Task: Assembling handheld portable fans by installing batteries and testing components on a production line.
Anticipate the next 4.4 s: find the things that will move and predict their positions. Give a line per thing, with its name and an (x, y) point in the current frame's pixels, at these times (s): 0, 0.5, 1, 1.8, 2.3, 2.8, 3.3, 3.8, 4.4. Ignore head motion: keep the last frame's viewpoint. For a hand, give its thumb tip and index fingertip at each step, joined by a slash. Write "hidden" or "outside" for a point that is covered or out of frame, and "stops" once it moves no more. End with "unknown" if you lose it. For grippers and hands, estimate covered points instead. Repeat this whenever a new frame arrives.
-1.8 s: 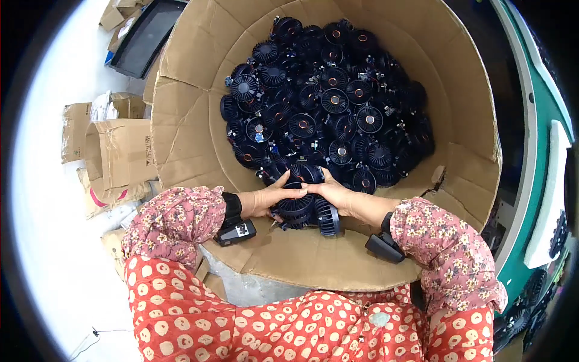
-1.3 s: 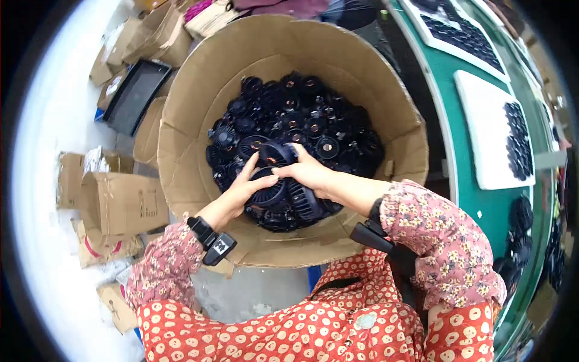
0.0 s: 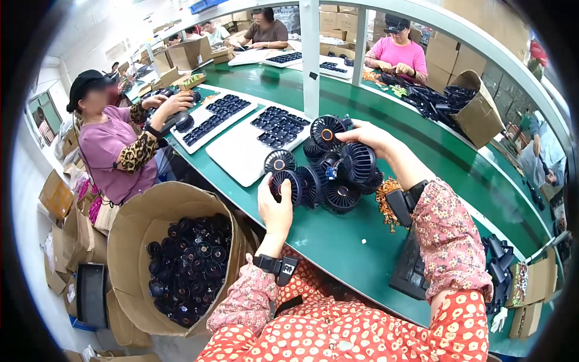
dark fan head with wired circuit board: (327, 132) (322, 128) (425, 150) (434, 235) (446, 224) (453, 209) (442, 216) stops
left hand: (296, 178)/(279, 171) (302, 194)/(281, 170) (360, 250)/(352, 211) (432, 243)/(429, 228) (446, 205)/(447, 217) (423, 259)/(425, 256) (420, 263)/(425, 259) (418, 264)/(425, 260) (417, 257)/(427, 253)
right hand: (341, 137)/(339, 129) (334, 129)/(333, 120) (444, 159)/(437, 157) (453, 247)/(454, 231) (465, 220)/(451, 221) (465, 214)/(455, 212) (456, 221)/(446, 218) stops

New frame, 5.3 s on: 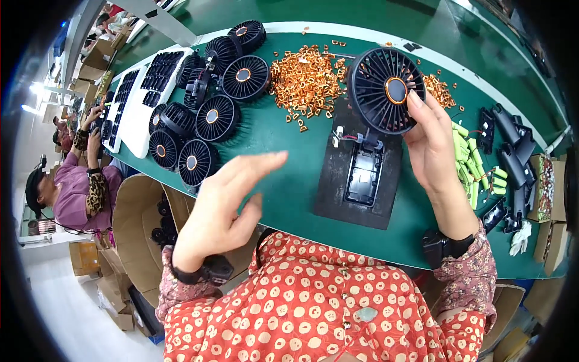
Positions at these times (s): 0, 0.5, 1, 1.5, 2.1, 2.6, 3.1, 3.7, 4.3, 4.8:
dark fan head with wired circuit board: (387, 91) (378, 104) (372, 112) (373, 108) (378, 107) (375, 108) (367, 106) (373, 103) stops
green battery with wire lead: hidden hidden hidden hidden hidden hidden hidden (444, 167) (424, 200) (401, 213)
left hand: (263, 202)/(284, 167) (335, 150)/(347, 122) (301, 175)/(322, 146) (249, 260)/(254, 250) (240, 265)/(235, 263) (342, 160)/(339, 121) (355, 173)/(374, 161) (358, 177)/(376, 155) (369, 163)/(372, 135) (362, 159)/(366, 145)
right hand: (415, 92)/(395, 80) (399, 105)/(394, 89) (392, 113)/(392, 92) (390, 114)/(394, 86) (395, 110)/(397, 88) (391, 114)/(393, 91) (380, 116)/(391, 95) (479, 125)/(480, 122) (415, 151)/(401, 162) (374, 165)/(368, 181)

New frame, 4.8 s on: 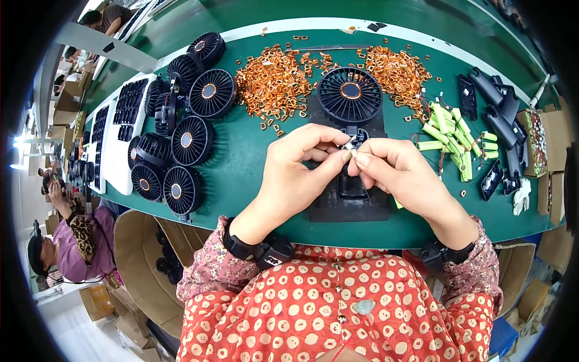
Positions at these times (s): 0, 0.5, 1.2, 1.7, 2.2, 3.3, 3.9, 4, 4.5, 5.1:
green battery with wire lead: (399, 201) (402, 193) (400, 191) hidden hidden hidden hidden hidden (395, 154) (393, 155)
left hand: (348, 154)/(350, 138) (345, 153)/(354, 138) (345, 155)/(355, 142) (348, 148)/(367, 103) (342, 161)/(344, 139) (343, 157)/(339, 147) (345, 156)/(346, 141) (344, 155)/(353, 144) (339, 156)/(362, 141) (335, 157)/(359, 142)
right hand: (362, 158)/(359, 175) (365, 155)/(362, 172) (359, 148)/(358, 165) (378, 150)/(381, 136) (378, 140)/(382, 142) (372, 140)/(379, 141) (375, 144)/(380, 141) (374, 143)/(378, 140) (385, 155)/(385, 136) (390, 175)/(391, 142)

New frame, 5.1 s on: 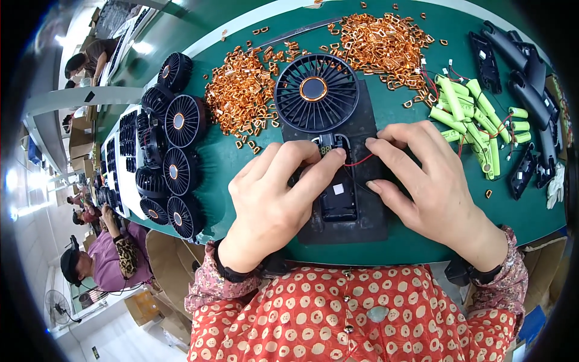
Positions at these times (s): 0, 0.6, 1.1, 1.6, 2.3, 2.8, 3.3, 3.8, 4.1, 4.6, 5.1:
green battery with wire lead: (389, 159) (390, 158) (391, 166) (385, 208) (354, 207) (345, 193) (340, 195) stops
left hand: (317, 172)/(341, 151) (312, 176)/(349, 153) (336, 186)/(334, 163) (354, 178)/(336, 170) (347, 172)/(338, 175) (327, 183)/(323, 171) (340, 210)/(336, 169) (337, 205)/(343, 164) (336, 207)/(339, 164) (336, 211)/(332, 159) (350, 205)/(339, 156)
right hand: (389, 183)/(383, 144) (395, 171)/(387, 137) (405, 165)/(398, 138) (381, 202)/(387, 166) (364, 208)/(364, 181) (356, 196)/(355, 170) (352, 190)/(356, 169) (378, 197)/(353, 183) (369, 216)/(353, 188) (372, 226)/(356, 189) (378, 210)/(360, 183)

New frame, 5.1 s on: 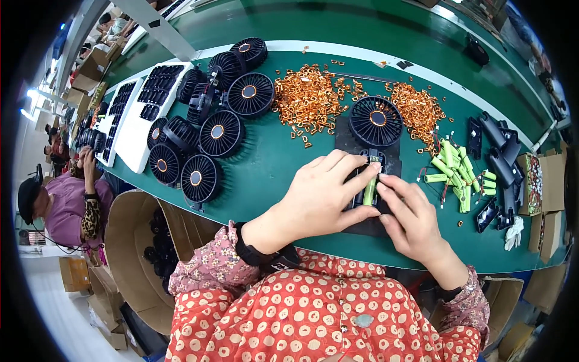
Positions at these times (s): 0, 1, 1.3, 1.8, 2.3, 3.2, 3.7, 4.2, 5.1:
small copper-colored loop: hidden hidden hidden (307, 151) (324, 154) (357, 162) stops
small copper-colored loop: hidden hidden hidden hidden hidden (402, 177) (401, 177) (404, 172) (390, 170)
left hand: (371, 205)/(380, 165) (322, 128)/(324, 125) (319, 128)/(319, 126) (311, 131)/(310, 128) (319, 137)/(318, 131) (357, 162)/(355, 158) (355, 165)/(353, 162) (354, 164)/(353, 152) (360, 164)/(358, 154)
right hand: (389, 215)/(387, 187) (427, 154)/(429, 149) (427, 156)/(431, 154) (423, 183)/(424, 175) (428, 180)/(425, 172) (411, 175)/(413, 174) (410, 174)/(412, 175) (411, 170)/(412, 171) (398, 167)/(404, 168)

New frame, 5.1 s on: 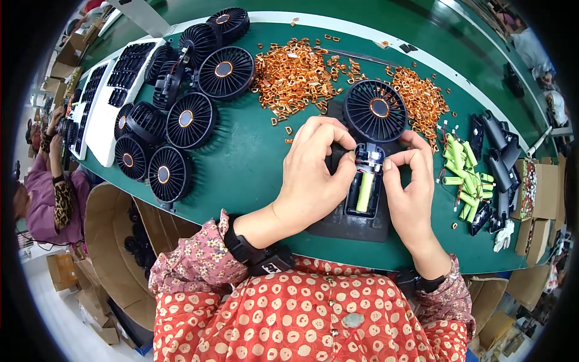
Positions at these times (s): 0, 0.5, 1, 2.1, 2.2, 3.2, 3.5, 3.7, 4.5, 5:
small copper-colored loop: (385, 164) (398, 154) (401, 149) (384, 165) stops
dark plastic handle cover: hidden hidden hidden (144, 111) (209, 126) (247, 136) (261, 135) (264, 135) (290, 152) (305, 153)
left hand: (351, 156)/(350, 145) (345, 151)/(341, 136) (115, 118)/(101, 99) (150, 135)/(121, 75) (205, 161)/(172, 69) (208, 135)/(264, 122) (221, 134)/(272, 124) (224, 133)/(272, 124) (264, 145)/(290, 141) (323, 152)/(327, 141)
right hand: (393, 161)/(399, 163) (406, 153)/(409, 158) (416, 146)/(414, 147) (407, 162)/(421, 116) (394, 180)/(408, 114) (412, 162)/(411, 129) (388, 176)/(383, 145) (387, 174)/(381, 146) (401, 161)/(405, 153) (393, 161)/(401, 158)

